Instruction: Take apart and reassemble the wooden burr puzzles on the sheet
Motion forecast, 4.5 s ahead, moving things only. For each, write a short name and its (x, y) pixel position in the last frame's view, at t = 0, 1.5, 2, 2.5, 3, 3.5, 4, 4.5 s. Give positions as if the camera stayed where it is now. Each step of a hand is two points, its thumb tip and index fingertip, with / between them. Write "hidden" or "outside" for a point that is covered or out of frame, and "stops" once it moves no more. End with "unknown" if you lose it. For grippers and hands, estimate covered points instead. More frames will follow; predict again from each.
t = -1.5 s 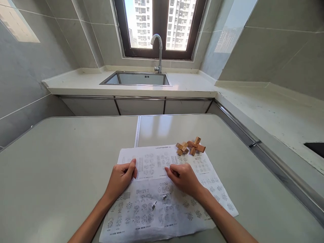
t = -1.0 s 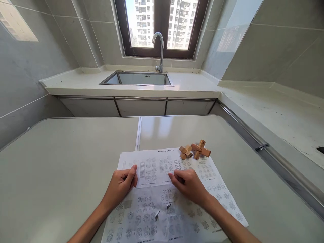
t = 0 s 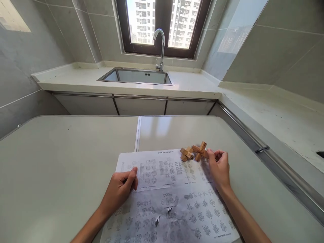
flat wooden puzzle slat with side notch: (201, 151) (168, 182) (159, 201) (159, 208) (158, 210) (157, 207) (158, 207) (155, 197)
flat wooden puzzle slat with notched slot: hidden (161, 178) (149, 198) (148, 205) (147, 207) (150, 203) (151, 204) (149, 206)
flat wooden puzzle slat with oval slot: hidden (175, 181) (164, 200) (163, 205) (163, 208) (161, 201) stops
left hand: (138, 169)/(132, 192) (148, 187)/(148, 182) (163, 242)/(159, 175) (162, 238)/(160, 185) (163, 242)/(161, 185) (163, 230)/(159, 184) (165, 229)/(159, 185) (160, 215)/(157, 179)
right hand: (208, 149)/(213, 154) (176, 179)/(174, 191) (168, 196)/(166, 206) (167, 199)/(164, 209) (167, 200)/(165, 211) (168, 202)/(165, 197) (170, 201)/(165, 202) (166, 206)/(163, 196)

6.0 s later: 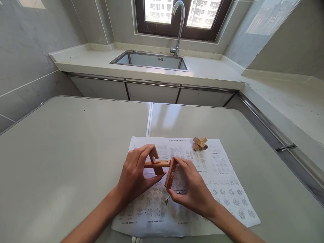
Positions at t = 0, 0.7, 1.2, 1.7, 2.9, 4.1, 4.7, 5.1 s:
flat wooden puzzle slat with side notch: (156, 161) (159, 167) (164, 176) (162, 173) (167, 174) (166, 177) (165, 174) (160, 164)
flat wooden puzzle slat with oval slot: (158, 164) (159, 167) (166, 179) (164, 182) (172, 180) (170, 186) (176, 189) (179, 175)
left hand: (159, 167)/(157, 148) (166, 175)/(159, 149) (169, 190)/(168, 159) (169, 190)/(167, 155) (161, 173)/(171, 167) (158, 173)/(171, 167) (158, 170)/(167, 165) (158, 167)/(161, 156)
right hand: (171, 187)/(173, 158) (169, 186)/(168, 162) (176, 181)/(172, 178) (177, 184)/(172, 182) (183, 173)/(181, 177) (184, 185)/(185, 186) (187, 178)/(185, 182) (187, 162)/(186, 169)

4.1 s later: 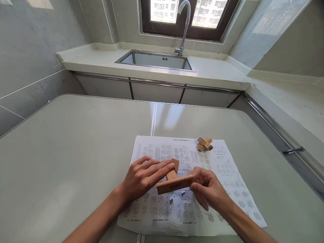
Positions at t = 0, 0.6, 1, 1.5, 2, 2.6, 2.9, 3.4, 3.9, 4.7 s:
flat wooden puzzle slat with side notch: (171, 175) (171, 172) (165, 162) (166, 165) (167, 168) (165, 171) (165, 178) (163, 180) (156, 163) (140, 152)
flat wooden puzzle slat with notched slot: (175, 167) (175, 167) (175, 167) (175, 167) (174, 173) (173, 173) (172, 177) (170, 178) (162, 162) (144, 147)
flat wooden puzzle slat with oval slot: (175, 184) (182, 187) (184, 174) (181, 177) (182, 177) (181, 177) (179, 179) (178, 179) (167, 161) (148, 141)
left hand: (163, 171)/(176, 166) (163, 168)/(172, 163) (163, 165)/(166, 154) (164, 169)/(168, 159) (166, 169)/(169, 161) (173, 183)/(175, 165) (175, 194)/(182, 167) (176, 191)/(183, 165) (167, 171)/(172, 155) (152, 148)/(144, 133)
right hand: (190, 184)/(190, 185) (193, 177)/(190, 181) (192, 161)/(191, 169) (187, 163)/(186, 169) (185, 163)/(184, 165) (185, 165)/(183, 165) (182, 167)/(180, 164) (180, 168)/(177, 162) (181, 168)/(179, 162) (182, 169)/(178, 165)

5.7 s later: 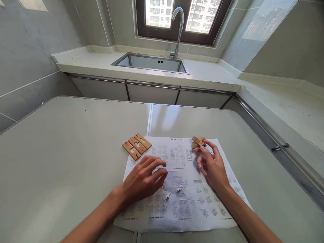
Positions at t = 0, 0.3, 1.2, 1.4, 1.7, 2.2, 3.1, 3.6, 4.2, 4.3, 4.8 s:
notched light wooden puzzle block: (198, 143) (193, 146) (172, 178) (172, 178) (171, 178) (170, 174) (170, 173) (170, 170) (172, 176) (174, 176) (177, 171)
notched light wooden puzzle block: hidden hidden hidden hidden hidden (165, 176) (158, 175) (159, 175) (162, 175) (162, 176) (160, 178)
left hand: (163, 172)/(167, 175) (162, 170)/(165, 170) (176, 198)/(175, 171) (176, 198)/(174, 170) (174, 195)/(170, 169) (176, 190)/(170, 167) (174, 190)/(171, 162) (174, 186)/(171, 160) (173, 191)/(175, 163) (173, 192)/(173, 161) (167, 179)/(171, 162)
right hand: (201, 146)/(202, 142) (200, 147)/(197, 150) (180, 182)/(178, 173) (180, 180)/(180, 174) (176, 183)/(179, 176) (177, 181)/(181, 172) (181, 180)/(173, 165) (179, 173)/(176, 167) (174, 176)/(175, 165) (175, 175)/(176, 164) (178, 169)/(178, 162)

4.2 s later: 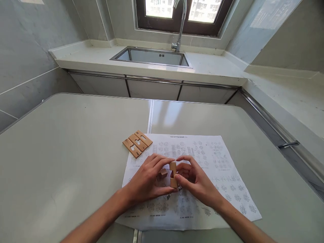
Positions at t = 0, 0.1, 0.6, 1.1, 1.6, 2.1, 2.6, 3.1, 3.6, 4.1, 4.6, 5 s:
notched light wooden puzzle block: (173, 174) (175, 174) (178, 170) (177, 171) (176, 173) (175, 179) (176, 177) (174, 177) (172, 177) (162, 177) (156, 175) (150, 168)
notched light wooden puzzle block: (163, 173) (162, 174) (161, 176) (155, 180) (155, 180) (155, 180) (155, 180) (164, 180) (167, 177) (158, 173) (154, 170) (149, 167)
notched light wooden puzzle block: hidden hidden hidden hidden (145, 163) (149, 182) (150, 182) (158, 180) (160, 179) (154, 170) (149, 165) (145, 162)
left hand: (174, 189)/(177, 161) (174, 190)/(174, 159) (167, 177)/(172, 160) (158, 156)/(160, 152) (155, 160)/(151, 163) (157, 165)/(151, 169) (158, 208)/(160, 168) (165, 196)/(164, 169) (170, 190)/(172, 166) (162, 181)/(168, 162) (156, 174)/(164, 161) (149, 173)/(158, 164)
right hand: (175, 175)/(176, 163) (176, 174)/(177, 162) (179, 168)/(180, 160) (177, 170)/(176, 162) (175, 172)/(175, 164) (173, 174)/(172, 169) (174, 172)/(172, 167) (174, 174)/(170, 165) (174, 175)/(169, 165) (172, 184)/(167, 167) stops

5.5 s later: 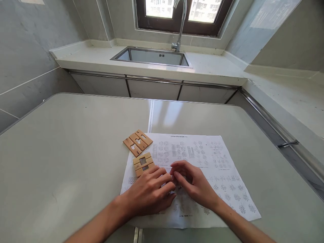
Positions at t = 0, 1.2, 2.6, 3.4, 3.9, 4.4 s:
left hand: (173, 190)/(171, 193) (171, 196)/(165, 205) (175, 196)/(164, 204) (131, 138)/(140, 135) (133, 140)/(145, 139) unknown
right hand: (175, 173)/(171, 170) (177, 167)/(175, 168) (178, 168)/(174, 170) (180, 170)/(176, 171) stops

